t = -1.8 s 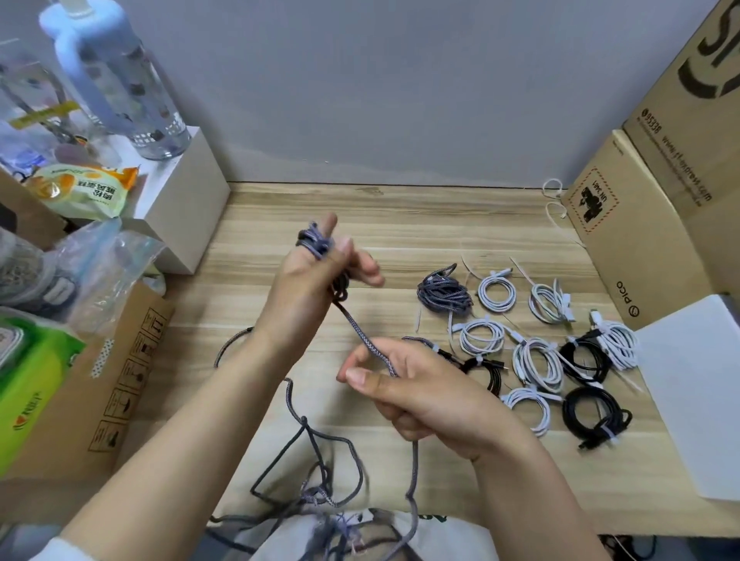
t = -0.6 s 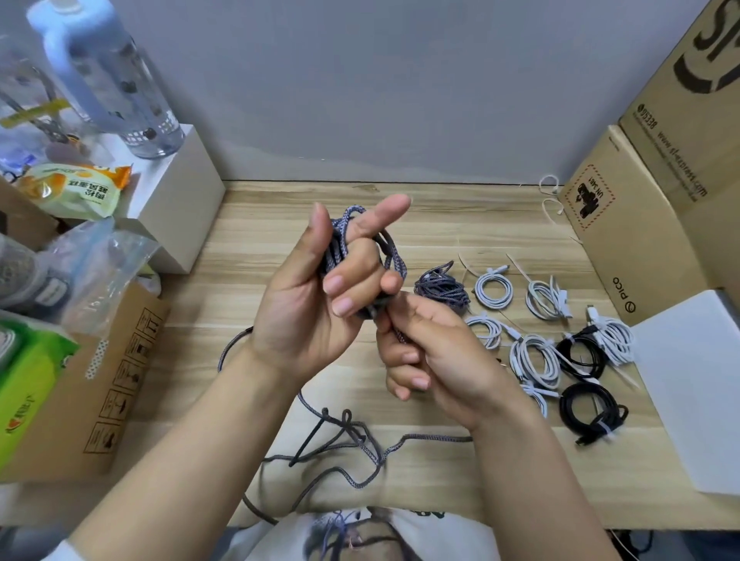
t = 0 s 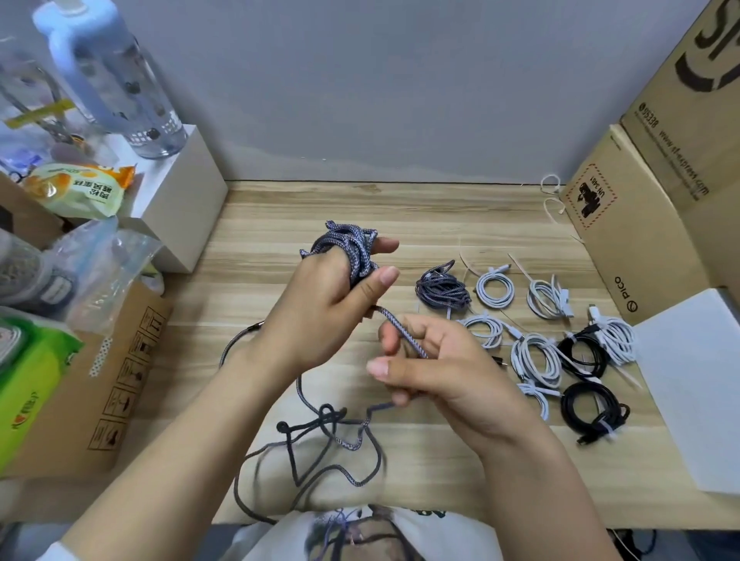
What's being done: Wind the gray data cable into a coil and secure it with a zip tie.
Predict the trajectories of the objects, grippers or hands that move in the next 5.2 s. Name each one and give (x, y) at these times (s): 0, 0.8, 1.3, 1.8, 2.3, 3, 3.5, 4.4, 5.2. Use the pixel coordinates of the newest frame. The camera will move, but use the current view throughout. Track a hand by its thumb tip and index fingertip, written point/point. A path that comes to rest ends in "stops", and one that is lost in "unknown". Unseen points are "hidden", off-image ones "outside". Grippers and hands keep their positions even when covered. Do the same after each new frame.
gray braided data cable: (347, 249) (358, 306) (321, 239) (335, 265) (358, 348) (337, 248) (369, 303) (319, 250) (353, 242)
left hand: (397, 263)/(388, 278) (366, 310)/(350, 354) (345, 222)/(353, 216) (373, 273)/(372, 295) (384, 385)/(349, 395) (373, 243)/(390, 238) (413, 359)/(391, 346) (367, 264)/(340, 286) (344, 184)/(376, 183)
right hand: (369, 370)/(387, 358) (384, 269)/(380, 315) (336, 351)/(352, 375) (351, 398)/(362, 389) (418, 307)/(412, 285) (349, 417)/(371, 377) (407, 380)/(384, 371) (416, 332)/(407, 340) (418, 291)/(375, 369)

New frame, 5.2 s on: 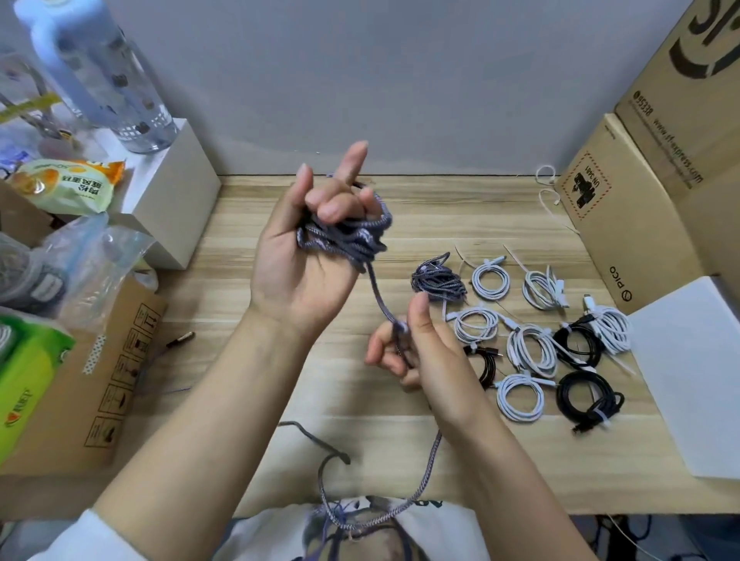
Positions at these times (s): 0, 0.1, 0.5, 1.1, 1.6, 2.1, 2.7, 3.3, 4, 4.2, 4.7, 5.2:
gray braided data cable: (345, 234) (332, 228) (360, 233) (374, 320) (346, 234) (334, 228) (359, 307) (359, 234) (372, 275) (371, 333) (374, 269) (368, 255)
left hand: (335, 175)/(368, 173) (313, 169)/(344, 169) (397, 245)/(393, 277) (395, 341)/(392, 377) (366, 198)/(388, 213) (385, 223)/(383, 238) (393, 331)/(373, 353) (367, 198)/(416, 201) (410, 266)/(392, 323) (420, 292)/(399, 357) (359, 223)/(368, 240) (409, 275)/(409, 275)
right hand: (411, 282)/(369, 360) (405, 296)/(375, 372) (397, 306)/(414, 351) (422, 289)/(429, 314) (367, 330)/(376, 364) (400, 336)/(413, 353) (479, 273)/(447, 294) (387, 294)/(373, 320) (391, 315)/(394, 343) (398, 318)/(413, 315) (395, 284)/(386, 310) (367, 340)/(377, 365)

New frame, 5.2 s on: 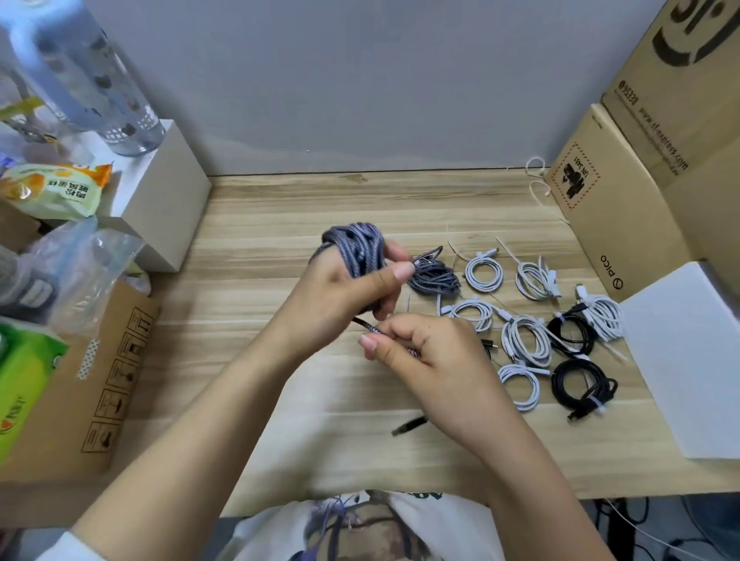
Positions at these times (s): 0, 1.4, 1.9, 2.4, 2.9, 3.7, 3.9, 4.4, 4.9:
gray braided data cable: (358, 250) (406, 293) (414, 260) (421, 185) (409, 184) (380, 244) (384, 256) (373, 256) (384, 266)
white zip tie: (539, 191) (539, 191) (539, 191) (539, 191) (494, 207) (426, 245) (425, 257) (428, 271) (422, 291)
left hand: (400, 268)/(400, 269) (467, 337)/(417, 354) (421, 324)/(424, 300) (441, 198)/(412, 213) (426, 194)/(401, 212) (417, 251)/(404, 291) (424, 270)/(419, 295) (424, 276)/(415, 298) (432, 300)/(417, 327)
right hand: (360, 334)/(371, 359) (437, 286)/(403, 280) (394, 250)/(404, 247) (466, 153)/(466, 164) (502, 216)/(494, 213) (442, 247)/(447, 250) (430, 255)/(439, 258) (433, 282)/(456, 315) (422, 293)/(459, 316)

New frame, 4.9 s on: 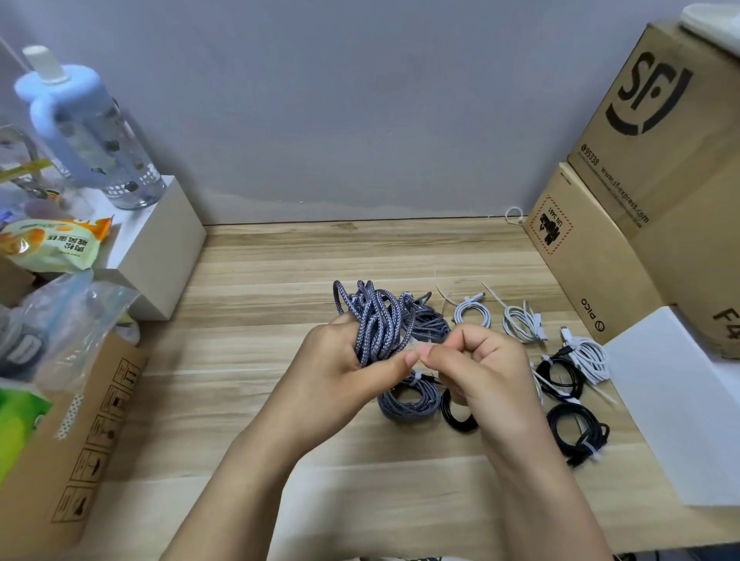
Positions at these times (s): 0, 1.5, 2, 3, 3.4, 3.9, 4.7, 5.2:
gray braided data cable: (377, 322) (382, 328) (363, 311) (367, 298) (371, 302) (380, 364) (350, 322) (357, 323)
white zip tie: (414, 346) (347, 330) (336, 307) (424, 458) (446, 470) (491, 504) (385, 338) (364, 345)
left hand: (423, 353)/(410, 383) (421, 376)/(419, 375) (412, 356)/(397, 363) (397, 372)/(386, 356) (396, 383)/(388, 364) (411, 412)/(418, 385) (389, 340)/(367, 370) (389, 359)/(348, 369)
right hand: (414, 346)/(450, 369) (413, 350)/(411, 367) (410, 344)/(397, 357) (361, 325)/(353, 316) (369, 318)/(361, 331) (352, 348)/(338, 348) (421, 340)/(403, 386) (398, 359)/(393, 391)

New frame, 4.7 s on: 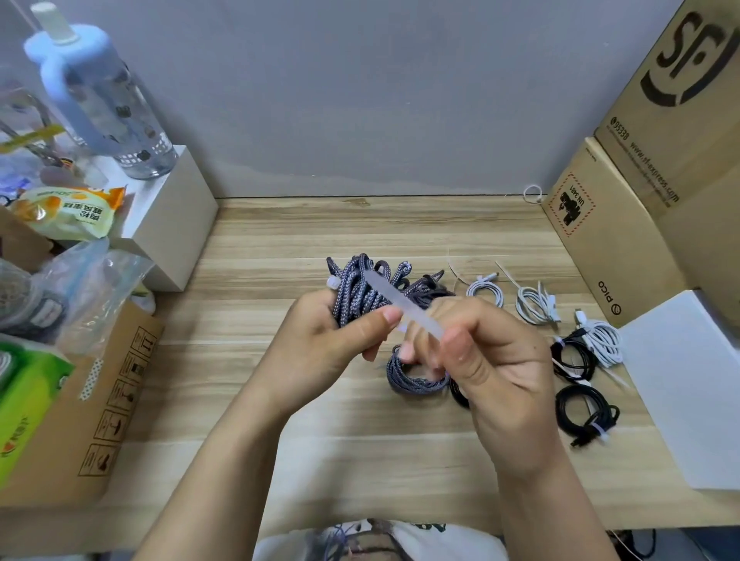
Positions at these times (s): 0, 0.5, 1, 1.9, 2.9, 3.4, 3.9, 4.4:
gray braided data cable: (364, 294) (371, 295) (370, 295) (387, 312) (384, 318) (383, 321) (390, 339) (404, 344)
white zip tie: (405, 305) (381, 312) (382, 314) (384, 322) (334, 333) (392, 339) (394, 335) (410, 333)
left hand: (403, 313)/(381, 342) (403, 332)/(360, 341) (402, 331)/(359, 344) (419, 367)/(382, 357) (378, 360)/(370, 372) (405, 348)/(388, 363) (377, 323)/(387, 358) (407, 294)/(407, 359)
right hand: (441, 310)/(420, 356) (414, 330)/(408, 361) (403, 333)/(416, 349) (386, 320)/(401, 346) (327, 326)/(321, 347) (477, 317)/(464, 344) (502, 297)/(475, 315) (518, 253)/(478, 300)

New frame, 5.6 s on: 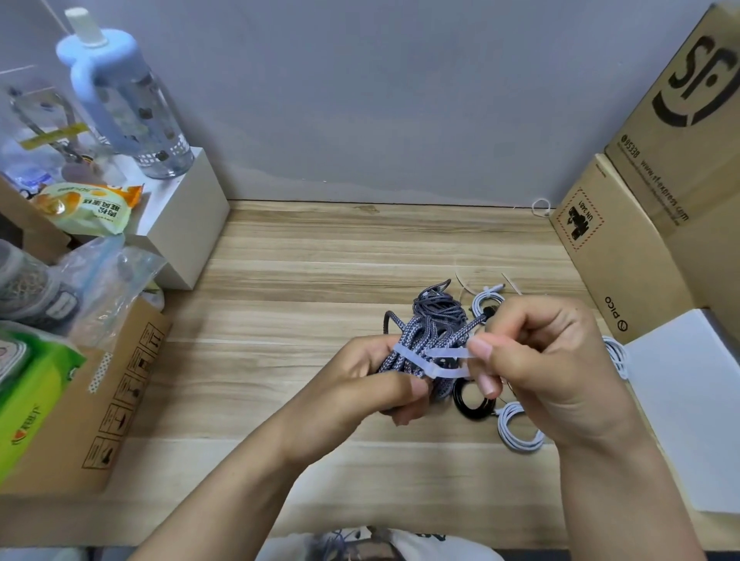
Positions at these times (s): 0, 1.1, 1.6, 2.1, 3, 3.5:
gray braided data cable: (419, 347) (401, 356) (376, 338) (403, 333) (380, 317) (386, 321)
white zip tie: (430, 365) (401, 351) (378, 339) (358, 328) (380, 293) (383, 301)
left hand: (424, 388)/(418, 392) (437, 402)/(408, 397) (420, 413)/(411, 420) (411, 379)/(406, 370) (376, 294)/(373, 300) (368, 303)/(365, 297)
right hand: (473, 352)/(499, 376) (393, 364)/(385, 369) (377, 340)/(375, 363) (342, 331)/(331, 310) (375, 295)/(381, 289) (392, 286)/(395, 275)

